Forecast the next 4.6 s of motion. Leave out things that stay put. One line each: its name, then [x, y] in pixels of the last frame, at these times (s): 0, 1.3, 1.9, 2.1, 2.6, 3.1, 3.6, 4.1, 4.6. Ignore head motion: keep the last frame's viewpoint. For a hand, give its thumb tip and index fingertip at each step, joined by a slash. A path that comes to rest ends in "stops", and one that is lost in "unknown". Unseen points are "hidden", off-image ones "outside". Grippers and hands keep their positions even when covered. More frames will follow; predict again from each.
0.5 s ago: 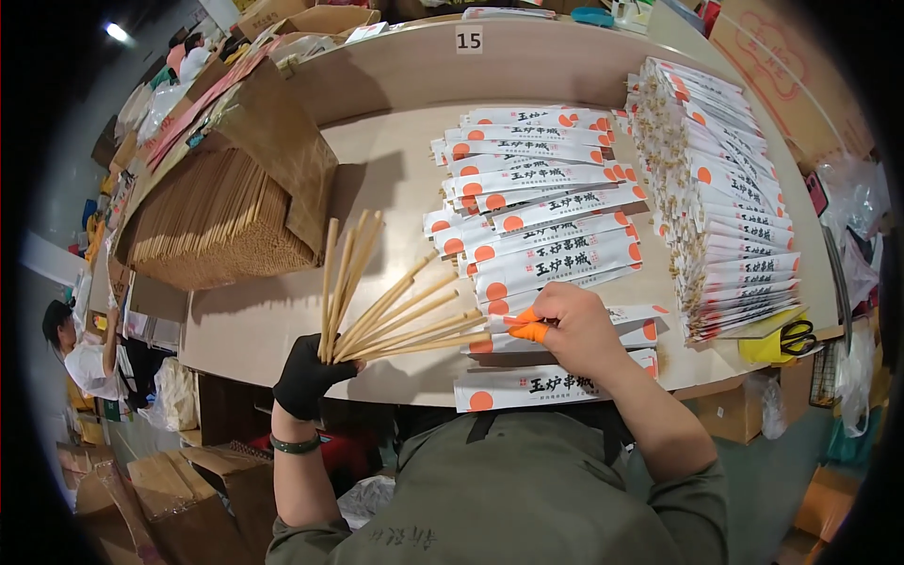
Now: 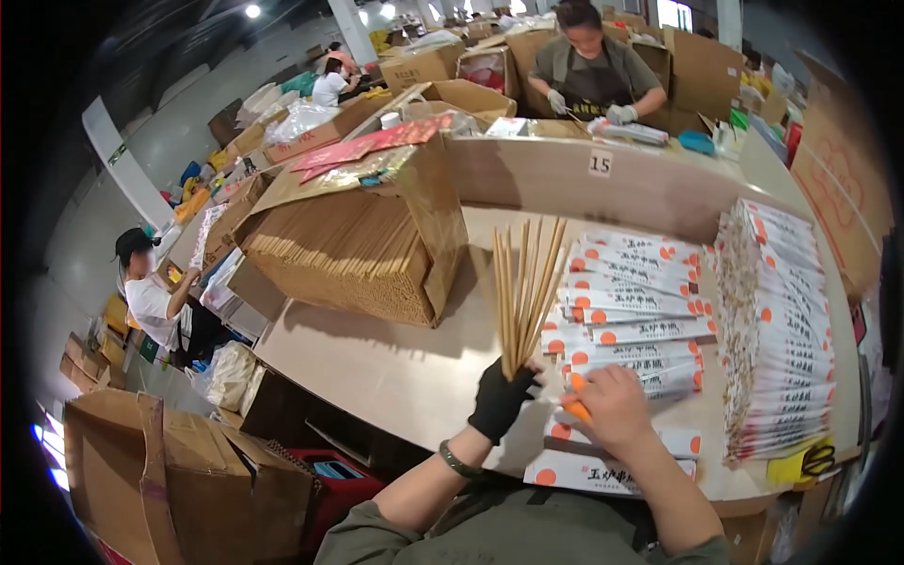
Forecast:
bunch of wooden chopsticks: [524, 299] [481, 372] [498, 338] [475, 348] [464, 373] [534, 307] [484, 336] [469, 363] [497, 314]
white printed paper chopstick sleeve: hidden [641, 406] [638, 382] [638, 382] [638, 382] hidden hidden hidden hidden
white printed paper chopstick sleeve: hidden hidden [635, 428] [635, 427] [638, 406] [633, 384] [644, 380] [644, 380] hidden
white printed paper chopstick sleeve: hidden hidden hidden hidden [630, 426] [630, 426] [633, 428] [640, 399] [627, 365]
left hand: [531, 372]/[532, 371] [459, 414]/[457, 412] [486, 383]/[479, 384] [475, 397]/[474, 399] [447, 425]/[447, 424] [534, 366]/[545, 361] [481, 388]/[483, 396] [458, 414]/[456, 413] [501, 372]/[506, 374]
right hand: [569, 415]/[581, 401] [592, 420]/[596, 408] [589, 447]/[585, 434] [587, 445]/[590, 436] [595, 419]/[609, 414] [566, 399]/[570, 393] [583, 447]/[589, 442] [601, 415]/[611, 414] [581, 418]/[585, 395]

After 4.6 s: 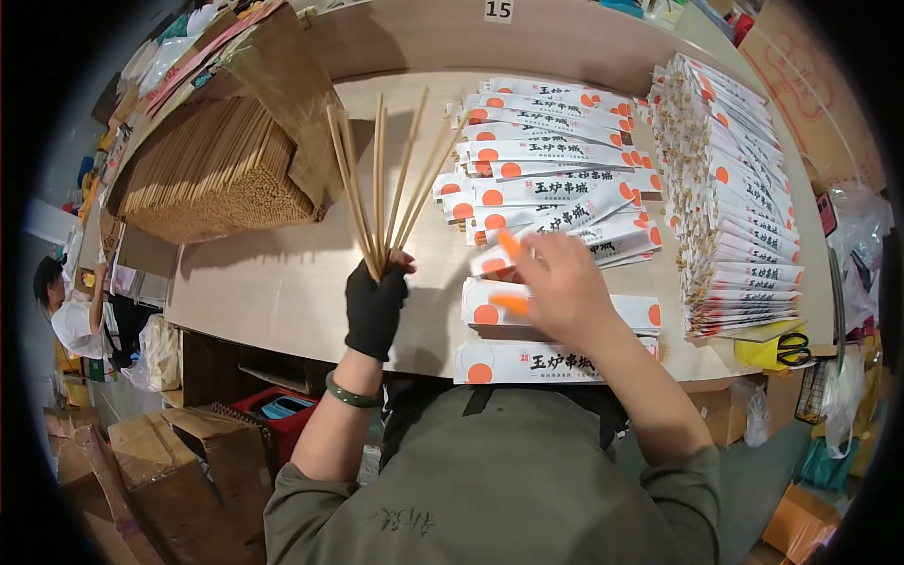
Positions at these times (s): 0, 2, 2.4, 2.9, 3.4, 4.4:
bunch of wooden chopsticks: [384, 191] [372, 229] [404, 271] [415, 290] [379, 164] [419, 286]
white printed paper chopstick sleeve: hidden [583, 305] [587, 262] [588, 265] [562, 233] [563, 223]
white printed paper chopstick sleeve: hidden hidden [567, 304] [567, 304] [567, 304] [580, 265]
left hand: [402, 259]/[411, 259] [377, 287]/[386, 297] [372, 316]/[375, 315] [359, 323]/[358, 315] [415, 242]/[439, 235] [363, 320]/[365, 321]
right hand: [510, 301]/[509, 272] [525, 320]/[533, 311] [548, 277]/[560, 279] [546, 289]/[550, 282] [473, 296]/[466, 275] [546, 291]/[565, 289]

